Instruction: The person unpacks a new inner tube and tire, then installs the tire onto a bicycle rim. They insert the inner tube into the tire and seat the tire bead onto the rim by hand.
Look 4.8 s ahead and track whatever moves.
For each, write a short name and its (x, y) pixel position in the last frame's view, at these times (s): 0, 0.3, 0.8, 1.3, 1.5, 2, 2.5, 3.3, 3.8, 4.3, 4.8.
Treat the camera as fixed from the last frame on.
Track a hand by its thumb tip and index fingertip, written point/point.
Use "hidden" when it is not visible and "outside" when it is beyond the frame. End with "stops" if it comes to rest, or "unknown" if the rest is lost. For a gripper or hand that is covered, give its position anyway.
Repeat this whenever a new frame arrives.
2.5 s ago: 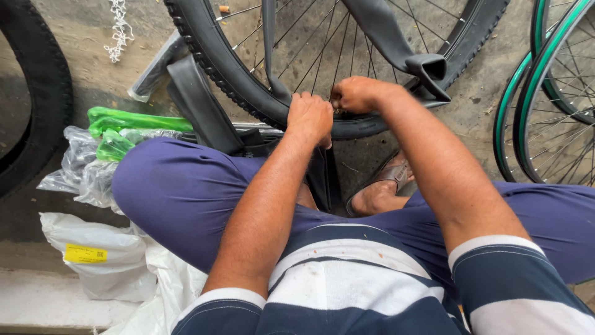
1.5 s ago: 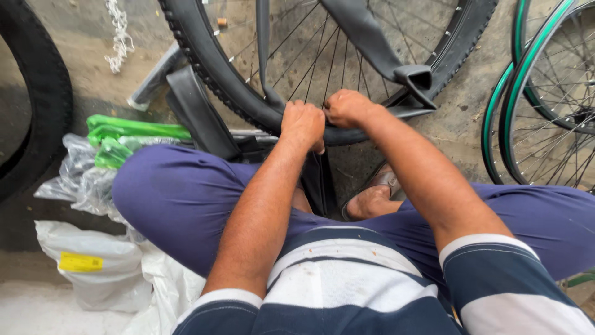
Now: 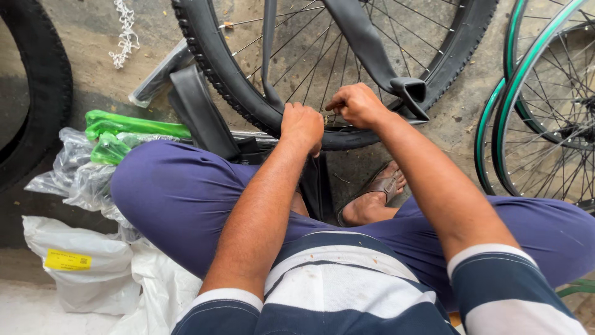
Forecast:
spoked bicycle wheel with black knobby tire: (339, 37) (340, 37) (341, 36) (343, 25) (342, 15) (347, 18) (346, 15) (340, 16) (342, 24) stops
dark gray rubber inner tube: (377, 61) (376, 59) (375, 58) (371, 53) (365, 44) (350, 44) (402, 70) (428, 82) (438, 84) (438, 80) (414, 62)
left hand: (313, 155)/(310, 129) (311, 154)/(310, 129) (311, 153)/(310, 129) (310, 150)/(310, 128) (307, 147)/(309, 129) (266, 91)/(259, 90) (305, 141)/(302, 120) (291, 122)/(288, 125) (312, 139)/(323, 129) (317, 138)/(316, 138) (285, 133)/(283, 112)
right hand: (340, 108)/(325, 106) (327, 116)/(321, 112) (317, 113)/(322, 109) (318, 114)/(323, 111) (316, 112)/(324, 109) (353, 53)/(360, 51) (414, 61)/(419, 46) (309, 149)/(314, 130) (353, 127)/(355, 121) (345, 133)/(338, 130) (387, 119)/(370, 100)

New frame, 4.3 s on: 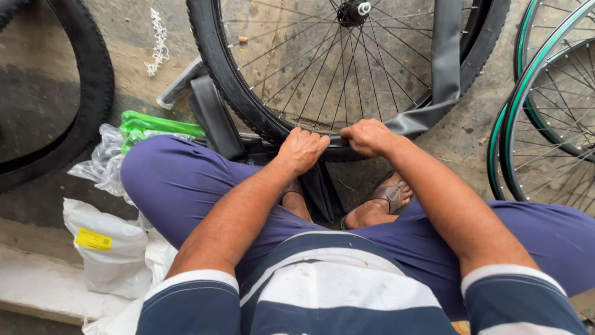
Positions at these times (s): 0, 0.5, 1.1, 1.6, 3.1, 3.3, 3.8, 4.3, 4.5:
spoked bicycle wheel with black knobby tire: (348, 39) (346, 36) (353, 29) (354, 22) (357, 8) (356, 3) stops
dark gray rubber inner tube: (444, 91) (418, 73) (430, 58) (441, 45) outside outside outside (315, 43) (330, 46)
left hand: (321, 145)/(321, 145) (291, 139)/(290, 119) (303, 145)/(307, 132) (302, 141)/(308, 131) (327, 148)/(330, 139) (292, 111)/(298, 105) (319, 81)/(314, 70) (251, 32)/(253, 26) (277, 33)/(273, 17)
right hand: (351, 142)/(345, 140) (391, 128)/(374, 110) (366, 119)/(357, 110) (376, 115)/(366, 109) (378, 155)/(369, 122) (428, 117)/(427, 102) (397, 113)/(397, 88) (402, 96)/(395, 79) (406, 95)/(401, 80)

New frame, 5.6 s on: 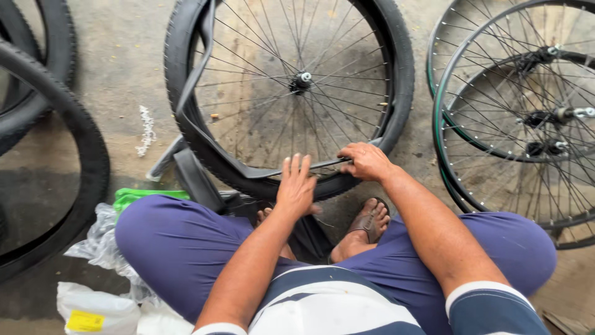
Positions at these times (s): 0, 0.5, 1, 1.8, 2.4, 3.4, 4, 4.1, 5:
spoked bicycle wheel with black knobby tire: (294, 84) (291, 87) (295, 97) (301, 95) (305, 103) (297, 89) (298, 86) (299, 87) (303, 84)
dark gray rubber inner tube: (228, 160) (214, 137) (228, 146) (228, 144) (371, 155) (377, 155) hidden hidden hidden
left hand: (318, 207)/(314, 177) (304, 196)/(308, 190) (274, 205)/(273, 178) (298, 212)/(301, 177) (250, 195)/(253, 187) (286, 212)/(287, 194) (282, 204)/(283, 191) (286, 203)/(292, 189) (233, 143)/(222, 142)
right hand: (338, 170)/(334, 155) (356, 187)/(344, 178) (370, 140)/(375, 140) (343, 204)/(331, 180) (301, 214)/(293, 193) (299, 211)/(292, 192) (342, 198)/(331, 181) (341, 198)/(329, 180) (269, 194)/(251, 174)

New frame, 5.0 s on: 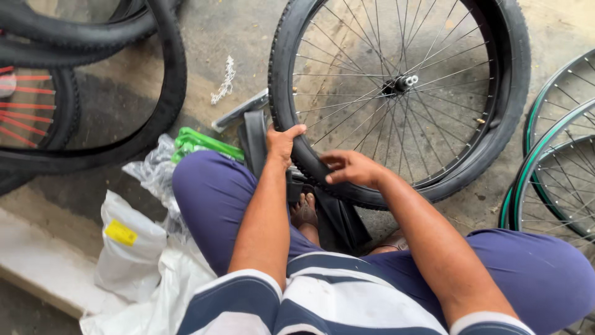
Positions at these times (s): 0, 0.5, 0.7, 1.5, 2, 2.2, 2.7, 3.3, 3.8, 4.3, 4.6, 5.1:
spoked bicycle wheel with black knobby tire: (398, 87) (401, 79) (404, 61) (490, 112) (498, 109) (494, 115) (490, 100) (475, 103) (491, 112) (460, 113) (467, 117) (473, 126)
dark gray rubber inner tube: hidden hidden hidden hidden hidden hidden hidden hidden hidden (514, 150) (481, 173) (475, 180)
left hand: (306, 122)/(295, 117) (308, 113)/(293, 104) (308, 83)/(283, 66) (361, 130)/(333, 58) (354, 125)/(339, 72) (363, 125)/(344, 66) (371, 76)/(341, 47) (375, 95)/(337, 72) (401, 96)/(355, 34) (419, 85)/(384, 11) (425, 85)/(388, 15) (446, 95)/(411, 12)
right hand: (323, 182)/(311, 157) (363, 206)/(353, 176) (333, 182)/(322, 136) (349, 158)/(336, 116) (512, 58)/outside (546, 49)/outside outside outside (372, 137)/(385, 122) (318, 172)/(321, 142) (313, 201)/(308, 166) (315, 192)/(299, 180)

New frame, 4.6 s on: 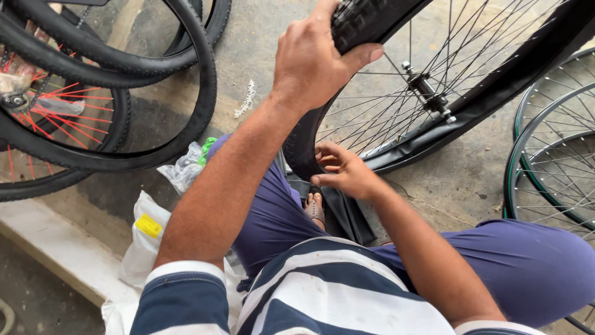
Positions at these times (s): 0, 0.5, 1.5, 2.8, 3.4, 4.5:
spoked bicycle wheel with black knobby tire: (428, 86) (433, 91) (449, 80) (428, 61) (443, 62) (456, 56)
dark gray rubber inner tube: (446, 130) (442, 136) (427, 145) (430, 132) (417, 142) (436, 130)
left hand: (383, 52)/(353, 8) (396, 54)/(366, 3) unknown
right hand: (315, 178)/(311, 151) (317, 169)/(304, 164) (351, 123)/(346, 130) (320, 165)/(310, 153) (316, 142)/(316, 128) (347, 144)/(327, 121)

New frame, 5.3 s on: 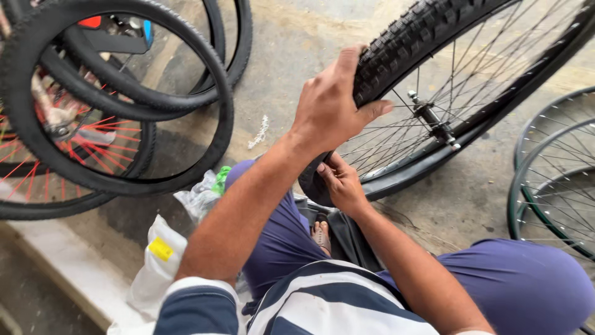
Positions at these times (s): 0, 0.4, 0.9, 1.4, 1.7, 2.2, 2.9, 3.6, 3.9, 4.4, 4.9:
spoked bicycle wheel with black knobby tire: (433, 107) (435, 103) (448, 97) (448, 99) (448, 106) (441, 102) (444, 100) (441, 117) (418, 123) (430, 119) (429, 105)
dark gray rubber inner tube: (404, 177) (416, 166) (428, 162) (419, 165) (417, 165) (418, 168) (407, 173) (350, 190) (328, 188) (401, 163) (388, 167)
left hand: (385, 109)/(359, 47) (344, 131)/(326, 86) (349, 124)/(333, 76) (371, 124)/(352, 71) (416, 129)/(376, 42) (338, 123)/(319, 81) (357, 123)/(345, 69) (410, 130)/(378, 61) (334, 131)/(318, 86) (348, 125)/(336, 70) (373, 114)/(362, 55)
right hand: (318, 167)/(313, 158) (328, 174)/(342, 146) (338, 175)/(324, 162) (330, 165)/(331, 159) (350, 152)/(346, 155) (338, 198)/(324, 163) (344, 166)/(338, 150) (364, 139)/(361, 137) (336, 165)/(345, 141) (328, 199)/(307, 166) (318, 159)/(318, 143)

